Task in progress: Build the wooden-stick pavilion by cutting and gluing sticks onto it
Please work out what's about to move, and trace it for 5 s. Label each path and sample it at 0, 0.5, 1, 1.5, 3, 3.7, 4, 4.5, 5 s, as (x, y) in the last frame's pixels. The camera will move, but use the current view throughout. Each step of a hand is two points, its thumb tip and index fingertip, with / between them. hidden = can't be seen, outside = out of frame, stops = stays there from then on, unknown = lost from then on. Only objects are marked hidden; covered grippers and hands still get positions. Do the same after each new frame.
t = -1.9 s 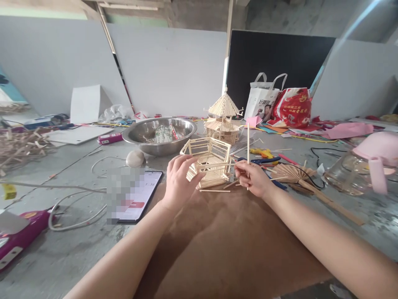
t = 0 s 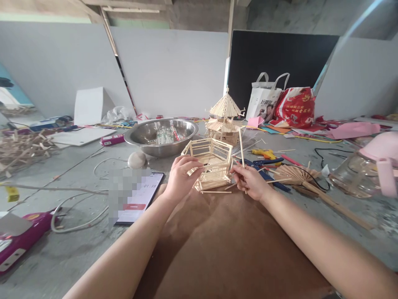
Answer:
long wooden stick: (243, 155) (248, 140) (245, 138) (244, 139) (247, 171) (246, 180) (247, 179) (248, 180) (243, 183)
short wooden stick: (215, 167) hidden hidden hidden (227, 202) (222, 198) (222, 198) (218, 185) (225, 193)
left hand: (203, 169)/(203, 167) (202, 168)/(203, 168) (212, 159)/(210, 162) (228, 156)/(224, 162) (215, 208)/(212, 212) (204, 199)/(208, 195) (204, 201)/(206, 202) (208, 202)/(208, 203) (225, 206)/(224, 210)
right hand: (234, 167)/(232, 172) (238, 156)/(239, 160) (236, 151)/(237, 154) (235, 153)/(233, 156) (232, 182)/(235, 185) (234, 186)/(237, 192) (233, 185)/(237, 191) (233, 187)/(235, 190) (231, 196)/(234, 197)

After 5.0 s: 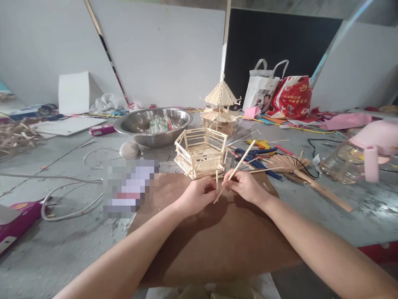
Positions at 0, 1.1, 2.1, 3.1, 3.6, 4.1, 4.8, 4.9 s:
long wooden stick: (235, 171) (219, 169) (208, 162) (201, 154) (215, 163) (219, 165) (221, 168) (221, 168)
short wooden stick: (217, 181) (218, 187) (209, 179) (203, 172) hidden hidden hidden hidden
thin wooden skewer: (261, 170) (261, 170) (261, 170) (261, 170) (241, 175) (250, 178) stops
left hand: (217, 193)/(216, 197) (222, 195)/(222, 199) (214, 183)/(215, 189) (207, 174)/(207, 178) (209, 183)/(211, 187) stops
right hand: (223, 184)/(226, 185) (221, 182)/(215, 181) (285, 140)/(255, 139) (258, 161)/(257, 155) (255, 160)/(253, 157) (250, 163)/(243, 161) (259, 155)/(256, 152) (253, 158)/(255, 154)

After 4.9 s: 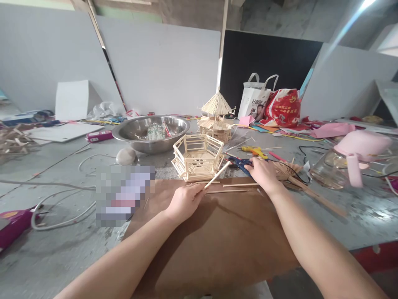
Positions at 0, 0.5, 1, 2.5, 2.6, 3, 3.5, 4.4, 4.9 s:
long wooden stick: (217, 174) (217, 175) (211, 169) hidden (212, 167) (211, 165) (223, 169) stops
blue cutting pliers: (244, 164) (248, 162) (268, 143) (257, 158) (243, 161) (223, 173) (217, 180) stops
right hand: (248, 165)/(250, 161) (252, 169)/(251, 165) (253, 154)/(257, 152) (241, 176)/(234, 168) (239, 175)/(237, 163) (234, 183)/(229, 168) (230, 189)/(222, 175) (228, 186)/(226, 180) (229, 187)/(228, 182)

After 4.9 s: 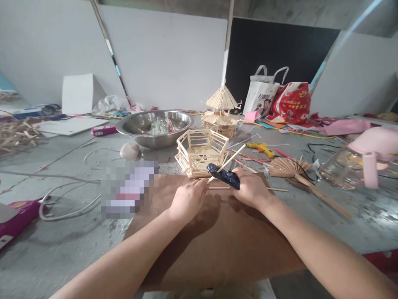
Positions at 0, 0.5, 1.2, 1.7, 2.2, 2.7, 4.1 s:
short wooden stick: hidden hidden (212, 179) (209, 176) hidden hidden (231, 226)
left hand: (207, 186)/(207, 188) (208, 182)/(209, 180) (211, 183)/(211, 192) (205, 183)/(206, 184) (200, 179)/(201, 169) (209, 182)/(211, 185) (211, 184)/(210, 194)
right hand: (233, 184)/(232, 178) (231, 183)/(229, 175) (229, 186)/(226, 173) (231, 184)/(230, 178) (231, 181)/(232, 175) (229, 188)/(226, 179) (228, 189)/(223, 178)

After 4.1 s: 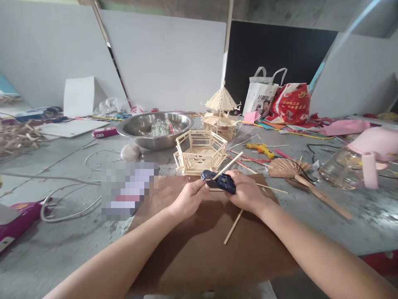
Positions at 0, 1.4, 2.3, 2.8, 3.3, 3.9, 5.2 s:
long wooden stick: (226, 168) (226, 168) (211, 189) (212, 189) (212, 191) (209, 187) (210, 191)
short wooden stick: (233, 227) (233, 227) (233, 227) (233, 227) (233, 227) (233, 227) (226, 180)
blue cutting pliers: (221, 181) (243, 157) (259, 166) stops
left hand: (211, 185)/(210, 195) (210, 184)/(202, 198) (211, 190)/(204, 196) (209, 192)/(204, 196) (209, 191)/(203, 196) (210, 189)/(203, 195) (208, 193)/(206, 198)
right hand: (228, 190)/(223, 179) (241, 164)/(251, 149) (218, 190)/(216, 190) (219, 192)/(221, 195) (219, 192)/(220, 195) (227, 178)/(222, 179) (240, 179)/(241, 181)

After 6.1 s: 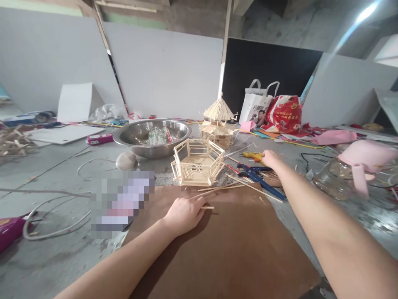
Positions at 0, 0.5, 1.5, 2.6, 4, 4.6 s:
yellow hot glue gun: (255, 156) (259, 158) (273, 163) (242, 176) (242, 183) (245, 180)
left hand: (202, 208)/(205, 208) (202, 208)/(203, 209) (197, 202)/(198, 203) (204, 196)/(208, 185) (194, 181)/(198, 177) (183, 170)/(183, 177)

